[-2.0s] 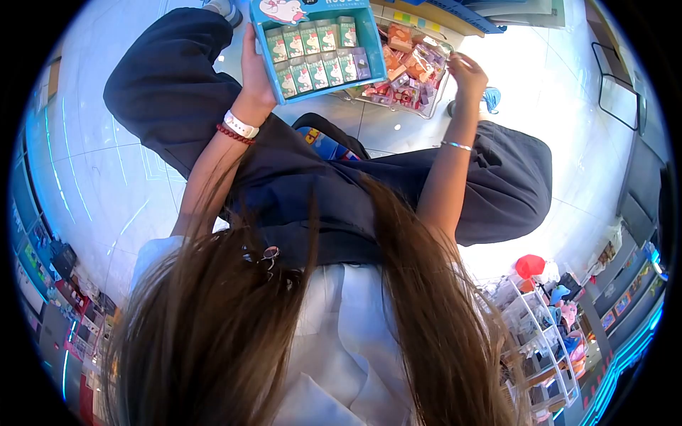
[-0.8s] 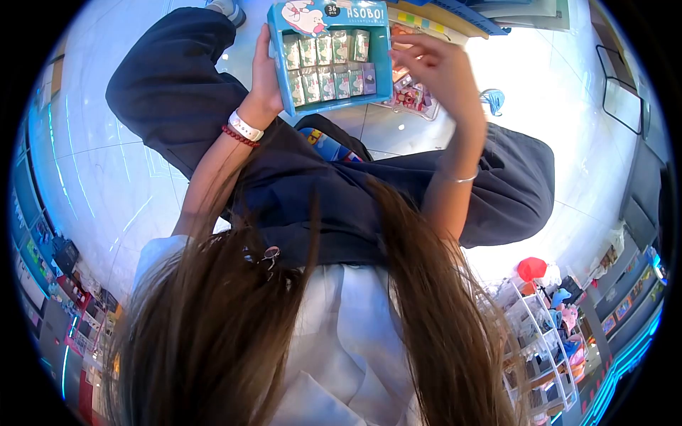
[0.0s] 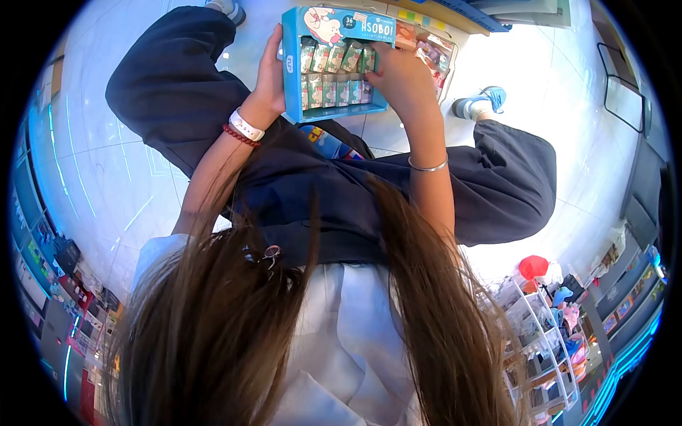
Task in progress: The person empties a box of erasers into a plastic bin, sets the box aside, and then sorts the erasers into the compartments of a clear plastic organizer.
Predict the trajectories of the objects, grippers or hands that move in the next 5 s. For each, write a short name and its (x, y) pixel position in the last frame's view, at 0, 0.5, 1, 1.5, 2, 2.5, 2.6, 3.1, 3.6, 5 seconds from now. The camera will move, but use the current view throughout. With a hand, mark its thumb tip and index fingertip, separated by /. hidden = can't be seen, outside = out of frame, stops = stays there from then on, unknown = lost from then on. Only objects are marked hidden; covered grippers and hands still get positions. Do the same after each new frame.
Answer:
blue ASOBO eraser box: (337, 64) (332, 57) (334, 59) (327, 51) (330, 53) (332, 54) (333, 54) (333, 57) (317, 41) (328, 45)
green cartoon eraser: (368, 60) (362, 51) (375, 57) (432, 41) (429, 61) (428, 60) hidden hidden hidden hidden
green cartoon eraser: (352, 59) (347, 50) (363, 55) (352, 48) (354, 48) (356, 50) (358, 49) (356, 53) (411, 21) hidden
green cartoon eraser: (336, 59) (331, 51) (347, 55) (329, 45) (332, 47) (334, 48) (335, 48) (337, 50) (337, 31) hidden
green cartoon eraser: (321, 58) (317, 52) (332, 54) (314, 46) (315, 49) (317, 49) (318, 50) (321, 50) (319, 33) (354, 35)
green cartoon eraser: (307, 56) (302, 52) (317, 54) (297, 49) (298, 50) (300, 51) (301, 51) (303, 51) (300, 35) (336, 37)
green cartoon eraser: (304, 93) (302, 88) (302, 89) (296, 86) (296, 88) (297, 87) (297, 87) (297, 88) (286, 78) (289, 82)
green cartoon eraser: (315, 91) (313, 87) (314, 88) (309, 83) (310, 85) (312, 84) (312, 85) (311, 87) (301, 73) (306, 78)
green cartoon eraser: (329, 91) (327, 86) (327, 87) (324, 81) (325, 82) (327, 83) (328, 83) (328, 86) (317, 70) (324, 76)
green cartoon eraser: (342, 91) (341, 85) (341, 88) (339, 78) (340, 81) (342, 82) (343, 82) (344, 85) (332, 68) (341, 74)
green cartoon eraser: (355, 91) (353, 84) (354, 88) (353, 77) (355, 79) (356, 80) (356, 81) (351, 73) (345, 65) (358, 73)
purple cartoon eraser: (367, 92) (366, 84) (367, 89) (365, 75) (367, 78) (370, 79) (370, 79) (364, 70) (358, 62) hidden
left hand: (278, 26)/(327, 34) (272, 26)/(320, 29) (274, 27)/(323, 32) (261, 28)/(312, 23) (261, 27)/(316, 24) (264, 28)/(318, 26) (268, 27)/(318, 24) (267, 25)/(322, 22) (251, 21)/(296, 12) (257, 20)/(311, 9)
right hand: (371, 68)/(372, 45) (362, 60)/(367, 37) (364, 67)/(374, 45) (430, 51)/(445, 40) (428, 60)/(442, 61) (430, 52)/(446, 55) (438, 42)/(449, 48) (348, 62)/(364, 44) (396, 27)/(428, 11) (357, 52)/(351, 22)

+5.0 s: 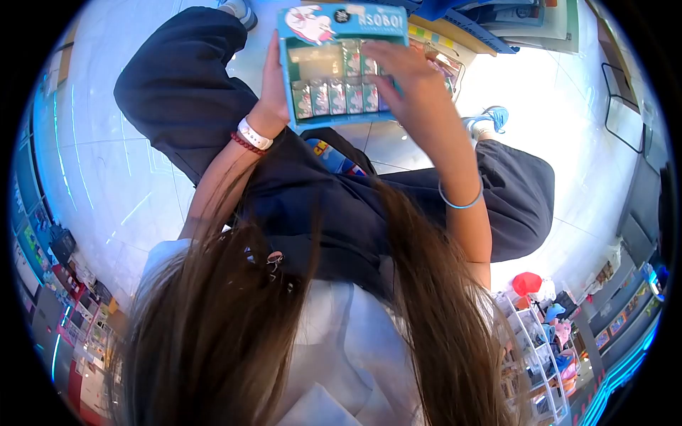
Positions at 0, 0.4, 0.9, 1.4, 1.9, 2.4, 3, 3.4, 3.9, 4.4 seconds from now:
blue ASOBO eraser box: (343, 66) (363, 88) (364, 91) (365, 90) (367, 93) (357, 76) (273, 30) (290, 34) (347, 73) (348, 78)
green cartoon eraser: (369, 59) hidden hidden hidden hidden hidden hidden hidden (371, 64) (370, 74)
green cartoon eraser: (352, 59) (371, 89) (368, 94) (351, 92) (353, 94) (385, 75) (373, 72) (368, 74) hidden hidden
green cartoon eraser: (303, 100) (327, 119) (329, 122) (326, 122) (326, 124) (317, 113) (258, 58) (269, 63) (311, 105) (312, 108)
green cartoon eraser: (320, 98) (339, 119) (339, 124) (338, 124) (338, 126) (332, 111) (273, 49) (283, 56) (326, 104) (325, 108)
green cartoon eraser: (337, 97) (354, 120) (352, 124) (353, 125) (354, 128) (348, 111) (288, 40) (298, 48) (342, 103) (341, 109)
green cartoon eraser: (354, 96) (368, 122) (367, 126) (368, 128) (367, 132) (364, 110) (302, 31) (312, 40) (359, 101) (356, 108)
green cartoon eraser: (370, 96) hidden hidden hidden hidden (379, 109) (316, 24) (326, 34) (374, 100) (370, 107)
purple cartoon eraser: hidden hidden hidden hidden hidden (392, 110) (360, 57) (340, 28) (388, 100) (383, 109)
left hand: (275, 34)/(329, 28) (309, 53)/(351, 65) (320, 84)/(347, 84) (314, 84)/(349, 81) (314, 85)/(350, 84) (295, 69)/(337, 61) (207, 37)/(230, 14) (220, 37)/(244, 21) (287, 66)/(330, 52) (289, 74)/(330, 66)
right hand: (373, 78)/(370, 49) (372, 100)/(373, 72) (372, 103)/(374, 78) (353, 103)/(360, 76) (361, 111)/(364, 81) (398, 96)/(407, 59) (370, 79)/(382, 60) (368, 74)/(372, 61) (388, 76)/(383, 56) (376, 84)/(374, 58)

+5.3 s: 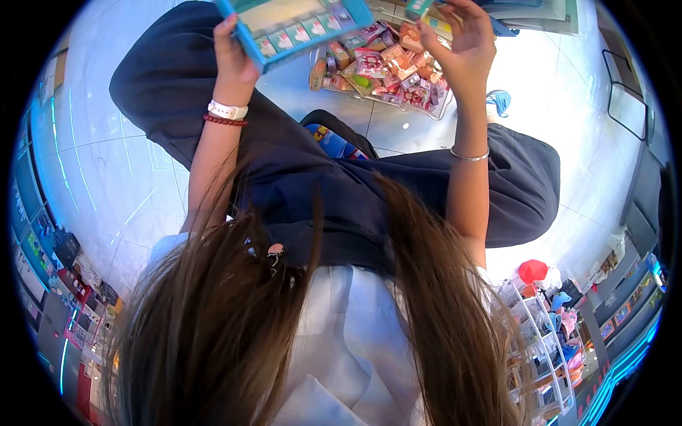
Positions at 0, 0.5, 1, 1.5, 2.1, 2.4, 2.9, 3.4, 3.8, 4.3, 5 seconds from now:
blue ASOBO eraser box: (295, 17) (272, 14) (297, 17) (362, 63) (358, 68) (353, 56) (349, 51) (349, 51) (244, 4) (250, 14) (266, 14)
green cartoon eraser: hidden hidden hidden (389, 67) (382, 68) (386, 56) (386, 55) (382, 68) (444, 47) (350, 57) (349, 44)
green cartoon eraser: (419, 7) (330, 59) hidden hidden hidden hidden hidden hidden hidden hidden hidden
green cartoon eraser: (265, 46) (247, 39) (268, 50) (337, 95) (336, 96) (332, 87) (331, 82) (330, 83) (224, 40) (222, 48) (233, 51)
green cartoon eraser: (281, 40) (263, 31) (285, 43) (352, 96) (349, 96) (347, 88) (345, 82) (345, 82) (243, 28) (239, 37) (250, 40)
green cartoon eraser: (298, 34) (279, 22) (300, 37) (365, 97) (361, 98) (359, 88) (359, 83) (359, 83) (262, 17) (257, 25) (267, 30)
green cartoon eraser: (314, 28) (295, 14) (316, 31) (377, 98) (371, 98) (371, 88) (370, 83) (371, 86) (282, 6) (275, 15) (285, 20)
green cartoon eraser: (329, 22) (311, 7) (331, 25) hidden hidden hidden hidden hidden hidden hidden hidden
purple cartoon eraser: (343, 17) (326, 2) (343, 18) (389, 98) (382, 99) (381, 89) (381, 84) (340, 33) outside outside (302, 10)
left hand: (227, 16)/(257, 0) (202, 23)/(231, 1) (222, 22)/(254, 5) (320, 61)/(348, 59) (327, 65)/(348, 61) (318, 49)/(340, 47) (315, 44)/(338, 41) (309, 43)/(334, 39) (176, 14)/outside (157, 44)/(183, 11) (174, 38)/(195, 16)
right hand: (420, 26)/outside (318, 69)/(326, 44) (368, 43)/(366, 35) (401, 79)/(400, 56) (391, 78)/(390, 52) (394, 69)/(397, 42) (390, 69)/(401, 40) (385, 78)/(390, 45) (456, 38)/(438, 35) (349, 52)/(344, 52) (340, 45)/(349, 44)

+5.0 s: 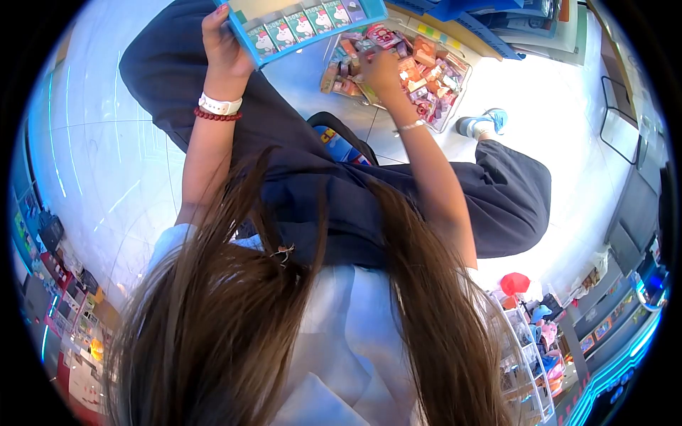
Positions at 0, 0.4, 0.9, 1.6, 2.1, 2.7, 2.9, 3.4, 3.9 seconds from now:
blue ASOBO eraser box: (300, 11) (368, 47) (396, 93) (352, 35) (337, 26) (377, 57) (385, 69) (379, 60) (336, 20)
green cartoon eraser: (261, 42) (325, 74) (349, 109) (328, 58) (313, 45) (347, 77) (350, 91) (349, 85) (333, 32)
green cartoon eraser: (280, 34) (341, 73) (360, 113) (347, 57) (333, 43) (365, 78) (367, 94) (366, 88) (352, 28)
green cartoon eraser: (299, 27) (359, 72) (375, 118) (364, 55) (352, 41) (382, 80) (387, 97) (393, 93) (421, 67)
green cartoon eraser: (319, 19) (375, 73) (392, 121) (482, 83) (446, 111) hidden hidden hidden hidden
green cartoon eraser: hidden (390, 73) (385, 65) (379, 54) (371, 39) (399, 82) (396, 104) (383, 63) (369, 27)
purple cartoon eraser: (337, 13) (404, 73) (400, 65) (394, 54) (389, 38) (413, 83) (408, 71) (396, 46) (385, 24)
left hand: (202, 18)/outside (302, 33)/(343, 24) (341, 77)/(373, 76) (274, 18)/(319, 10) (247, 11)/outside (308, 32)/(356, 20) (316, 56)/(360, 51) (314, 43)/(356, 39) (244, 11)/outside
right hand: (359, 51)/(367, 52) (460, 78)/(462, 65) (394, 120)/(400, 98) (487, 84)/(491, 79) (444, 119)/(445, 113) (477, 67)/(476, 50) (394, 89)/(400, 70) (395, 94)/(401, 70) (425, 62)/(424, 57)

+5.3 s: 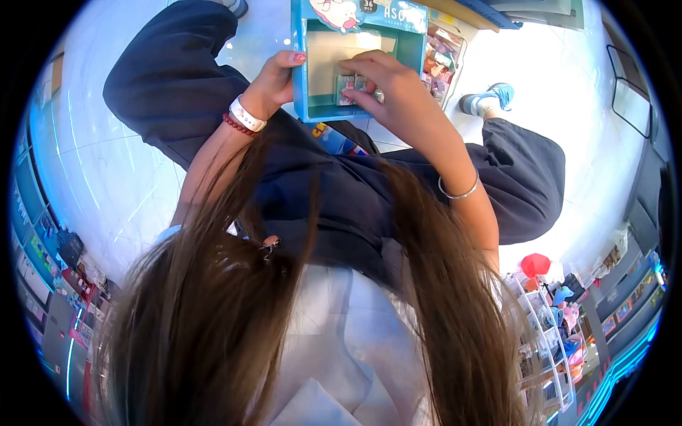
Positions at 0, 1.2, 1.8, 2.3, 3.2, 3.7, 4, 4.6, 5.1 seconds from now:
blue ASOBO eraser box: (357, 60) (290, 12) (322, 28) (350, 61) (286, 3) (298, 10) (331, 36) (321, 34) outside
green cartoon eraser: (345, 87) (411, 49) hidden hidden hidden hidden hidden hidden hidden
green cartoon eraser: (361, 87) (311, 17) (336, 48) (352, 86) (462, 57) hidden hidden hidden hidden
green cartoon eraser: hidden (329, 11) (355, 45) (344, 33) (326, 15) (334, 32) (361, 58) (367, 60) (391, 9)
purple cartoon eraser: hidden (347, 5) (369, 42) (359, 30) (342, 10) (352, 26) (340, 17) (316, 1) outside
left hand: (287, 52)/(335, 44) (196, 22)/outside (253, 32)/(294, 14) (294, 60)/(326, 44) (217, 22)/(246, 0) (217, 27)/(252, 4) (268, 44)/(309, 24) (257, 47)/(297, 27) (174, 28)/(200, 1)
right hand: (354, 88)/(350, 62) (410, 42)/(405, 42) (440, 16)/(435, 5) (351, 87)/(357, 63) (462, 51)/(465, 45) (479, 16)/(485, 5) (366, 58)/(360, 36) (364, 75)/(359, 52) (396, 8)/(396, 0)

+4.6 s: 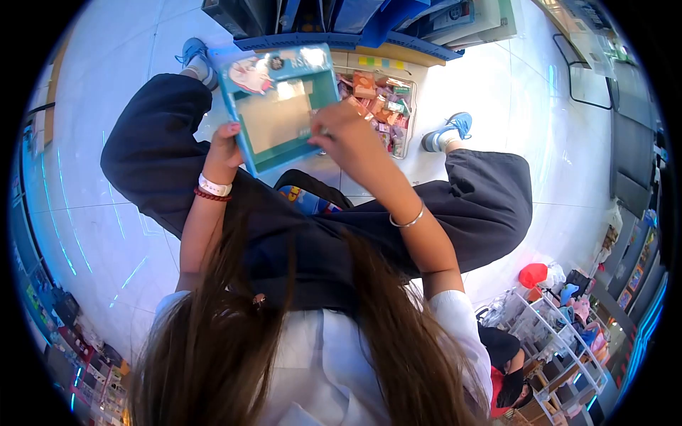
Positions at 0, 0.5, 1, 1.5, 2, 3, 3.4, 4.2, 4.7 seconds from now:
blue ASOBO eraser box: (281, 109) (214, 81) (295, 107) (323, 146) (308, 134) (244, 94) (87, 116) hidden hidden
green cartoon eraser: (320, 128) (341, 71) hidden hidden hidden hidden hidden hidden hidden
purple cartoon eraser: (273, 79) (256, 69) (325, 115) hidden hidden (357, 87) hidden hidden hidden
left hand: (231, 126)/(262, 104) (161, 109)/(180, 83) (260, 117)/(282, 100) (308, 148)/(314, 137) (299, 135)/(307, 121) (222, 100)/(241, 86) (43, 179)/(55, 118) unknown
right hand: (319, 141)/(313, 122) (345, 69)/(344, 61) (357, 101)/(349, 88) (340, 163)/(333, 154) (332, 164)/(323, 149) (355, 91)/(354, 78) (360, 26)/outside unknown

